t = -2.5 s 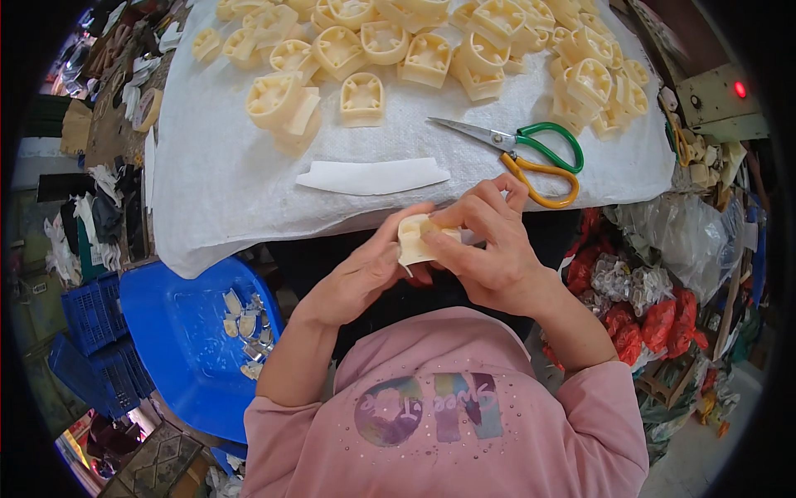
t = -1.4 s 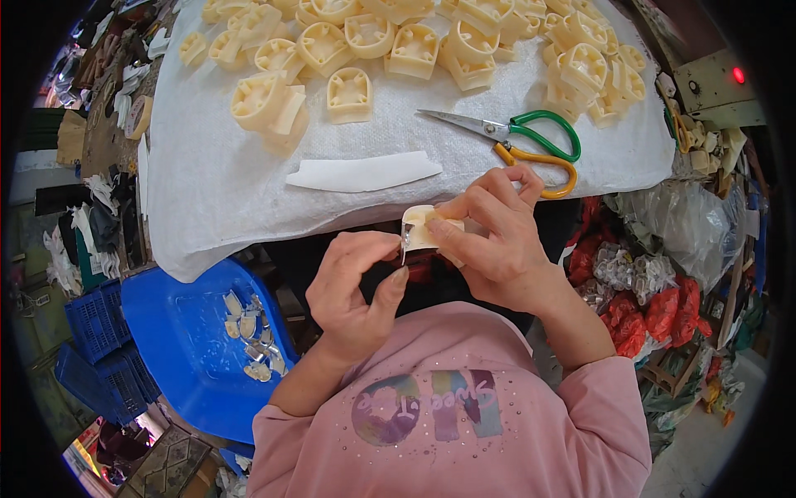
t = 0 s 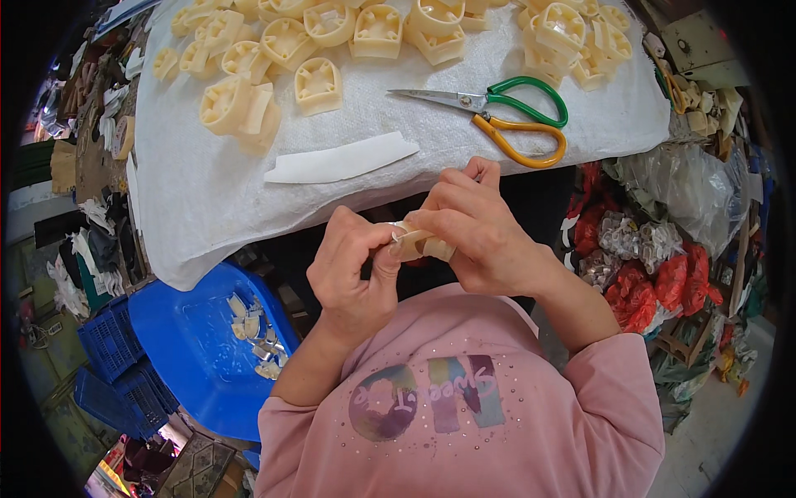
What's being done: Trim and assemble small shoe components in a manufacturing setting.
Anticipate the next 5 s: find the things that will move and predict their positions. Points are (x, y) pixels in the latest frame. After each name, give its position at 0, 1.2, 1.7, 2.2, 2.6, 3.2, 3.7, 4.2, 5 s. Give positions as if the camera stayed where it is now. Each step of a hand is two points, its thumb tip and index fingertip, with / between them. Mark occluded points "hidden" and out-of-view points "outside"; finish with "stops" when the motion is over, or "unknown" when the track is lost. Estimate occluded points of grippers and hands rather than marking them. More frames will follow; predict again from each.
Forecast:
cream plastic shoe heel: (413, 242) (383, 217) (418, 225) (421, 223) (442, 243) (434, 231) (439, 233) (427, 225) (423, 224)
silver strip with white backing: (396, 239) (421, 176) (435, 205) (423, 204) (434, 220) (442, 208) (446, 211) (446, 211) (423, 189)
left hand: (405, 236)/(391, 240) (386, 239)/(376, 242) (416, 255)/(415, 259) (409, 243)/(409, 241) (431, 260)/(429, 263) (424, 234)/(413, 226) (424, 231)/(415, 221) (419, 223)/(411, 217) (399, 222)/(415, 156)
right hand: (445, 243)/(415, 232) (465, 216)/(463, 178) (476, 211)/(447, 203) (460, 222)/(432, 198) (441, 253)/(414, 193) (449, 226)/(440, 205) (456, 217)/(450, 200) (485, 174)/(469, 155) (432, 257)/(428, 168)

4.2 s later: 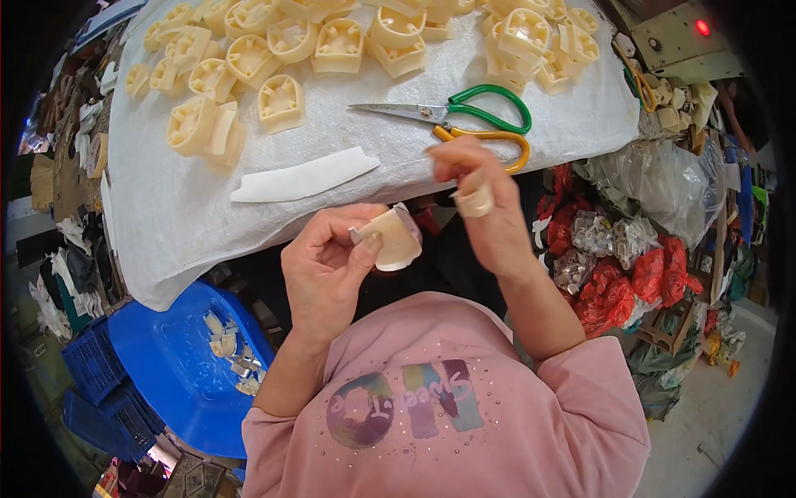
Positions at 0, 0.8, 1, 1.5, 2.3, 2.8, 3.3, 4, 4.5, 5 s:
cream plastic shoe heel: (389, 239) (384, 239) (378, 245) (370, 249) (376, 244) (363, 240) (383, 239) (387, 254) (364, 237) (370, 246)
silver strip with white backing: (408, 224) (383, 204) (372, 213) (358, 215) (359, 211) (351, 208) (357, 216) (358, 232) (355, 200) (353, 216)
left hand: (381, 237)/(374, 232) (360, 238)/(376, 171) (356, 233)/(369, 179) (354, 225)/(365, 181) (346, 221)/(351, 175) (317, 219)/(345, 199) (390, 259)/(352, 172) (382, 265)/(353, 196) (275, 222)/(351, 167) (370, 263)/(353, 186)
right hand: (445, 187)/(428, 168) (396, 270)/(386, 184) (387, 274)/(385, 175) (386, 278)/(368, 198) (383, 237)/(358, 197) (381, 244)/(350, 198) (400, 189)/(365, 195) (382, 204)/(378, 218) (427, 179)/(385, 173) (387, 250)/(362, 207)

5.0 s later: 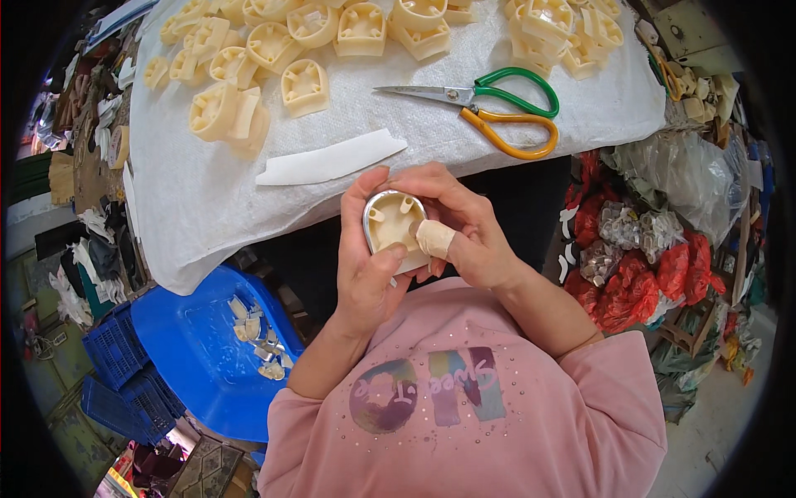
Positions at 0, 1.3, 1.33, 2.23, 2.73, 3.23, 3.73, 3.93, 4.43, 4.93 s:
cream plastic shoe heel: (397, 229) (407, 207) (408, 206) (419, 223) (409, 210) (395, 190) (393, 200) (408, 206) (350, 183) (380, 199)
silver strip with white backing: (379, 198) (419, 199) (423, 200) (410, 186) (408, 167) (406, 171) (393, 168) (407, 175) (320, 184) (378, 230)
left hand: (397, 246)/(379, 169) (425, 242)/(381, 171) (423, 240)/(381, 172) (437, 232)/(397, 196) (426, 218)/(404, 177) (411, 212)/(377, 149) (426, 211)/(374, 171) (434, 211)/(387, 178) (306, 200)/(352, 140) (349, 226)/(370, 148)
right hand: (414, 233)/(389, 189) (426, 204)/(415, 189) (430, 199)/(419, 183) (436, 188)/(412, 178) (430, 193)/(406, 164) (421, 209)/(407, 150) (433, 197)/(412, 160) (424, 199)/(418, 160) (434, 219)/(430, 163) (423, 211)/(419, 191)

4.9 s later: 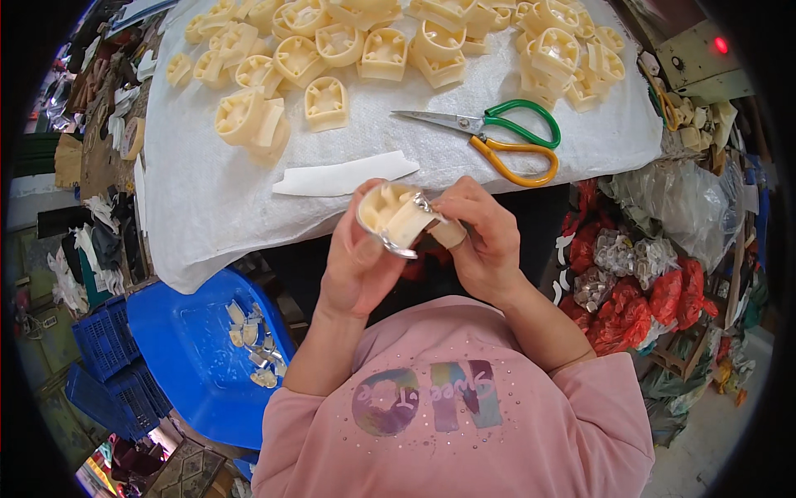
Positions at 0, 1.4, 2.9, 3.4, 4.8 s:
cream plastic shoe heel: (394, 215) (380, 213) (384, 214) (398, 229) (461, 159)
silver strip with white backing: (391, 244) (386, 193) (391, 188) (409, 206) (468, 138)
scissors with green and yellow handles: (469, 124) (484, 273) (492, 263) (506, 256) (621, 157)
left hand: (366, 237)/(386, 168) (398, 239)/(368, 184) (399, 243)/(371, 184) (402, 261)/(405, 197) (452, 190)/(464, 131)
right hand: (432, 229)/(430, 210) (487, 303)/(471, 256) (499, 295)/(486, 253) (537, 281)/(518, 234) (607, 195)/(595, 131)

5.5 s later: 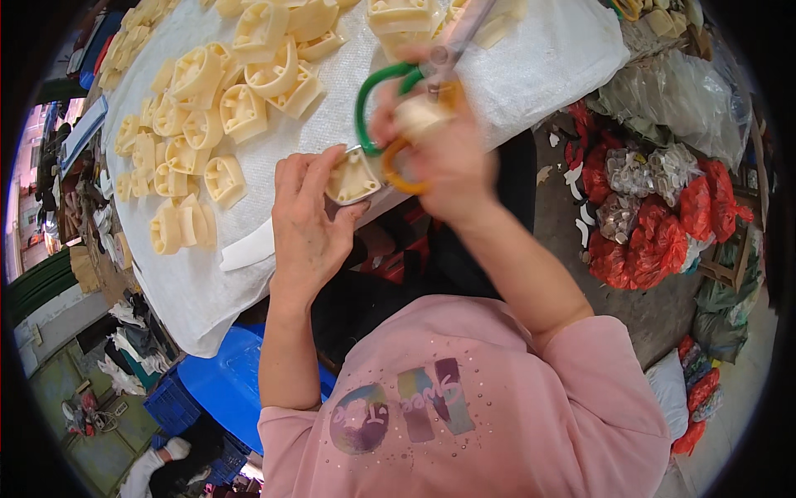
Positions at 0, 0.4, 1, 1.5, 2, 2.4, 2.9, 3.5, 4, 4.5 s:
cream plastic shoe heel: (354, 177) (353, 177) (245, 286) hidden hidden hidden hidden hidden hidden hidden
silver strip with white backing: (358, 199) (355, 201) (229, 268) hidden hidden hidden hidden hidden hidden hidden
scissors with green and yellow handles: (438, 62) (441, 66) (370, 125) (363, 124) stops
silver strip with white backing: (252, 248) (252, 248) (252, 248) (252, 248) (240, 255) (236, 255) (284, 94) (209, 298) (217, 271) (182, 272)
silver strip with white backing: hidden hidden hidden hidden hidden hidden (277, 228) (263, 242) stops
cream plastic shoe heel: (165, 229) (165, 229) (165, 229) (165, 229) (165, 229) (165, 229) (165, 229) (165, 229) (162, 194) (171, 164)
left hand: (350, 207)/(340, 150) (352, 204)/(340, 147) (269, 296)/(223, 281) (289, 364)/(265, 370) (252, 307)/(236, 302) (283, 280)/(270, 274) (302, 254)/(290, 244) (213, 289)/(221, 258) (231, 250)/(223, 221) (187, 272)/(195, 238)
right hand: (437, 104)/(430, 37) (398, 118)/(393, 54) (405, 158)/(371, 105) (311, 212)/(285, 202) (288, 241)/(284, 236) (290, 245)/(282, 240) (335, 85)/(329, 74) (218, 231)/(167, 252) (199, 180)/(164, 197) (195, 169)/(179, 137)

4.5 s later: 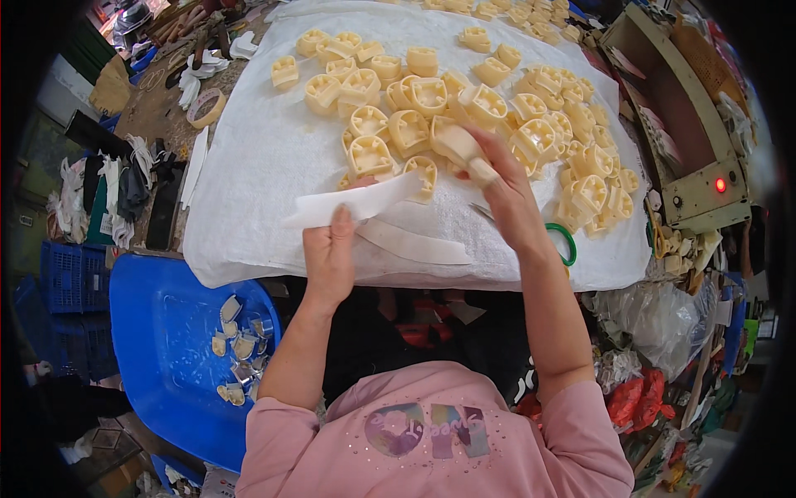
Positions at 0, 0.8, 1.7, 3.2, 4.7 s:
silver strip with white backing: (354, 203) (396, 226) (430, 271) (437, 274) (438, 297)
cream plastic shoe heel: (455, 141) (482, 217) (481, 297) (464, 287) (461, 303)
left hand: (349, 206)/(367, 189) (379, 231)/(407, 216) (424, 273)/(451, 252) (416, 281)/(424, 257) (451, 302)/(467, 295)
right hand: (463, 164)/(458, 129) (501, 237)/(485, 201) (486, 293)/(498, 285) (469, 307)/(474, 286) (464, 325)/(459, 312)

